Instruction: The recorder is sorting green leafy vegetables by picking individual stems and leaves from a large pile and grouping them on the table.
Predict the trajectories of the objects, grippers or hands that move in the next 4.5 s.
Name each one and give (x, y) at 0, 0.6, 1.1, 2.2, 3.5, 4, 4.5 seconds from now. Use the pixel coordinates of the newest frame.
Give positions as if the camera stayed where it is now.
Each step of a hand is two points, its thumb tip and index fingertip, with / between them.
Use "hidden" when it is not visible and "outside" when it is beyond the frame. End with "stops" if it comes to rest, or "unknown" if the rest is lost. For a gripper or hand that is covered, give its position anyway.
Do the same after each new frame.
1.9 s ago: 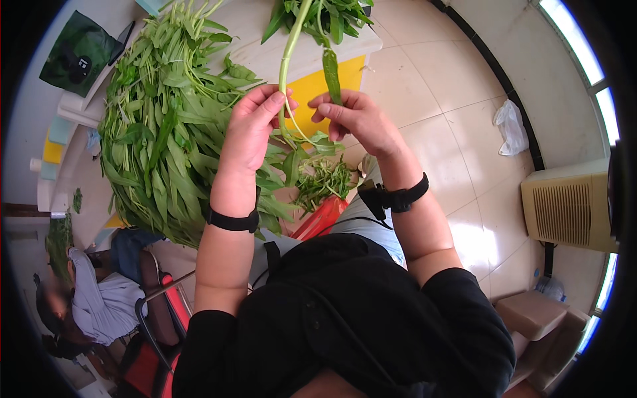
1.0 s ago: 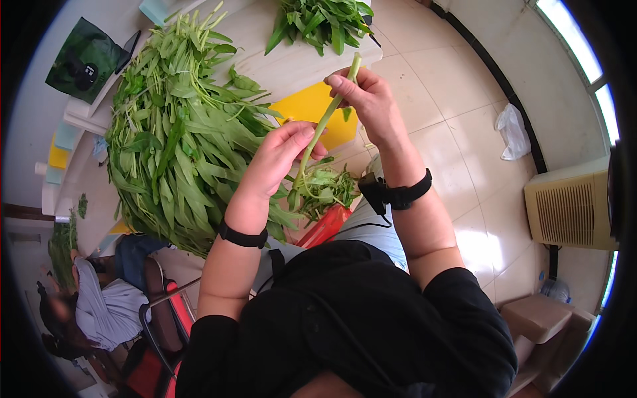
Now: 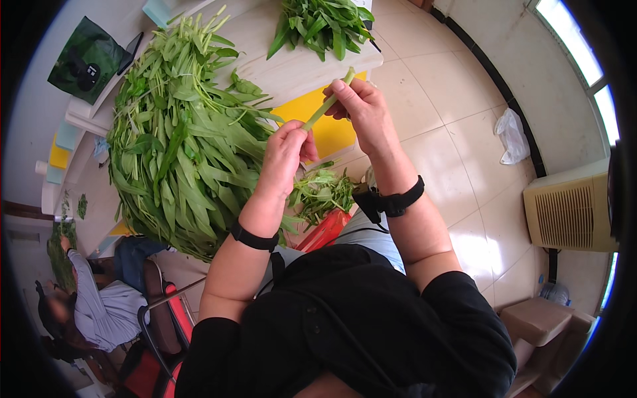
water spinach stalk: (302, 135) (270, 155) (298, 145) (268, 122) (305, 10) (309, 3) hidden
left hand: (302, 130)/(312, 135) (240, 111)/(251, 112) (282, 113)/(296, 112) (238, 96)/(251, 90) (280, 205)/(292, 194) (260, 191)/(272, 173) (262, 190)/(264, 187)
right hand: (336, 82)/(327, 94) (320, 122)/(331, 100) (299, 167)/(290, 161) (323, 125)/(319, 128) (314, 12)/(315, 13) outside (243, 54)/(242, 54)

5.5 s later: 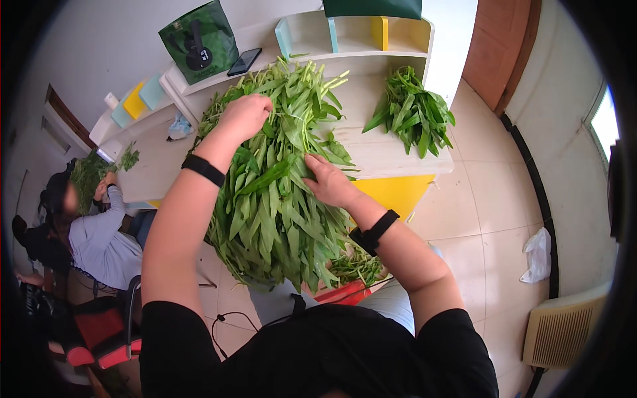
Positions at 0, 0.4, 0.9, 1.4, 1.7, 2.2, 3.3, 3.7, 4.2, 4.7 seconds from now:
water spinach stalk with long leaves: hidden hidden (317, 94) (307, 88) (291, 83) (295, 73) (367, 69) (410, 161) (378, 206) (383, 198)
left hand: (266, 114)/(267, 110) (273, 119)/(269, 116) (295, 130)/(285, 116) (288, 127)/(287, 121) (299, 137)/(291, 123) (299, 145)/(286, 136) (286, 150)/(279, 145) (329, 154)/(329, 148) (391, 182)/(392, 177) (390, 161)/(390, 160)
right hand: (306, 180)/(306, 155) (314, 163)/(311, 152) (326, 87)/(323, 89) (305, 76)/(306, 85) (286, 77)/(293, 81) (294, 60)/(293, 67) outside (440, 142)/(429, 138) (387, 193)/(380, 192) (395, 172)/(390, 175)

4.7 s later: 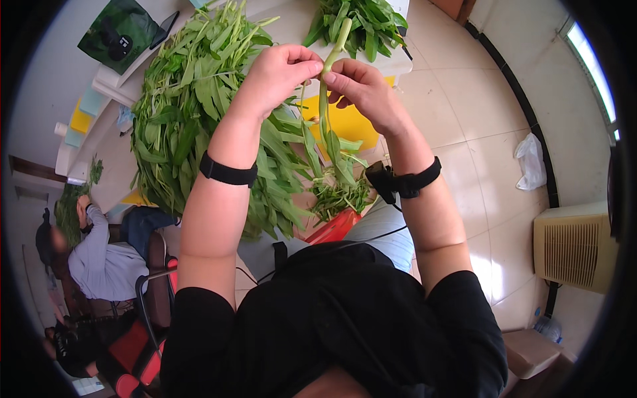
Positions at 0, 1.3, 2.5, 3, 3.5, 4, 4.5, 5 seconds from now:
water spinach stalk with long leaves: (323, 109) (332, 104) (321, 127) (322, 124) (322, 121) (322, 125) (328, 132) (327, 126)
left hand: (319, 66)/(320, 66) (303, 109)/(310, 94) (307, 105)/(305, 101) (305, 99)/(304, 98) (313, 115)/(309, 105) (329, 110)/(320, 107) (323, 107)/(319, 107) (310, 104)/(306, 106)
right hand: (327, 76)/(325, 82) (349, 62)/(344, 68) (320, 111)/(320, 98) (324, 105)/(325, 94) (338, 85)/(349, 83) (326, 89)/(342, 86) (325, 94)/(332, 90) (334, 87)/(339, 81)

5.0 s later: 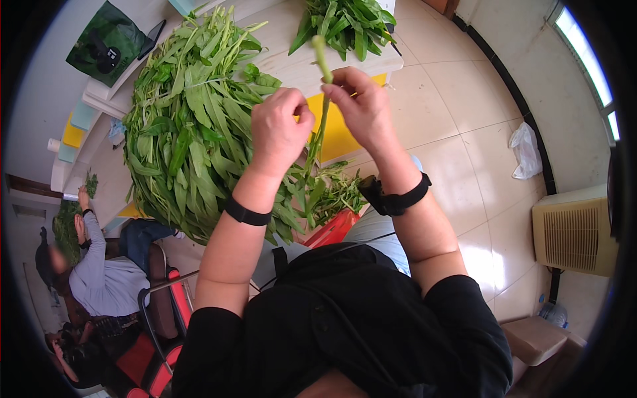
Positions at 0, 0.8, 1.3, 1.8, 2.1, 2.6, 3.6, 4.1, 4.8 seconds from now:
water spinach stalk with long leaves: (321, 129) (341, 89) (341, 92) (346, 95) (344, 96) (344, 101) (312, 120) (315, 122) (307, 135)
left hand: (303, 108)/(299, 110) (288, 161)/(282, 160) (296, 130)/(302, 126) (291, 133)/(297, 127) (304, 137)/(313, 130) (307, 134)/(315, 129) (307, 121)/(305, 120) (309, 124)/(305, 122) (318, 106)/(327, 108)
right hand: (326, 90)/(331, 83) (419, 47)/(407, 38) (424, 51)/(413, 42) (423, 60)/(413, 51) unknown

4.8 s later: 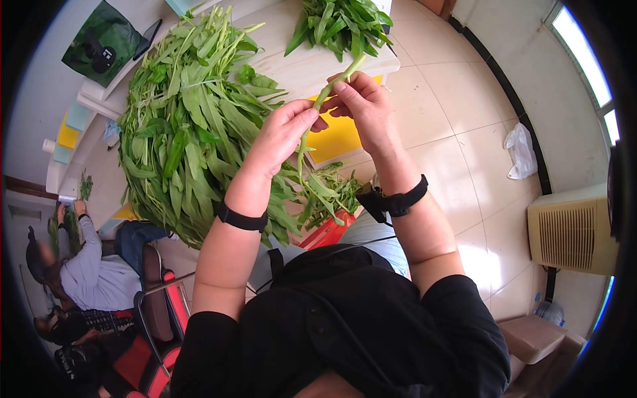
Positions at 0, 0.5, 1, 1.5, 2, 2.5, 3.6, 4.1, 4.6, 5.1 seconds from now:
water spinach stalk with long leaves: (304, 137) (299, 143) (297, 145) (291, 163) (291, 144) (317, 129) (330, 2) (330, 12) hidden hidden
left hand: (315, 108)/(324, 110) (312, 110)/(322, 119) (306, 107)/(319, 113) (263, 100)/(271, 100) (233, 83)/(243, 78) (280, 95)/(297, 88) (305, 174)/(316, 165) (298, 162)/(310, 153) (272, 169)/(281, 166) (152, 68)/(160, 66)
right hand: (339, 82)/(332, 83) (336, 83)/(332, 87) (332, 85)/(327, 82) (372, 57)/(367, 53) (316, 164)/(312, 152) (337, 151)/(332, 152) outside (318, 17)/(325, 7) (270, 58)/(271, 58) (297, 73)/(295, 73)

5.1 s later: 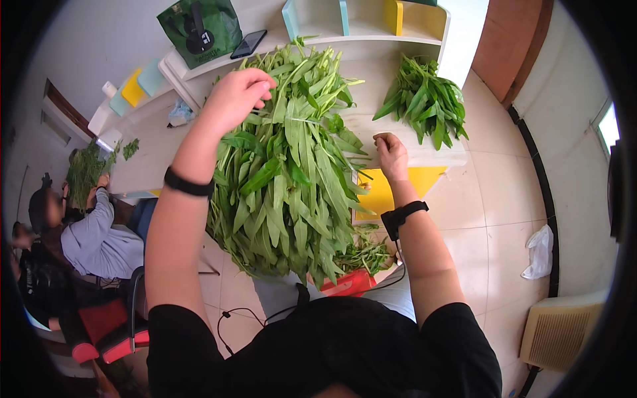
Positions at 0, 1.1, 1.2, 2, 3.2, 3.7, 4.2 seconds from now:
single green leaf with thin stem: hidden (361, 177) (365, 190) hidden hidden hidden hidden
thick leafy water spinach stalk: (336, 94) (336, 94) (336, 94) (336, 94) (346, 84) (326, 69) (320, 62)
left hand: (267, 85)/(272, 85) (348, 130)/(347, 125) (357, 146)/(355, 140) (281, 107)/(274, 105) (308, 126)/(290, 118) (296, 125)/(302, 118) (309, 143)/(302, 130)
right hand: (380, 140)/(377, 139) (390, 133)/(385, 133) (390, 133)/(385, 133) (393, 134)/(387, 134) (335, 87)/(332, 93) (315, 80)/(316, 84) (307, 70)/(309, 76)

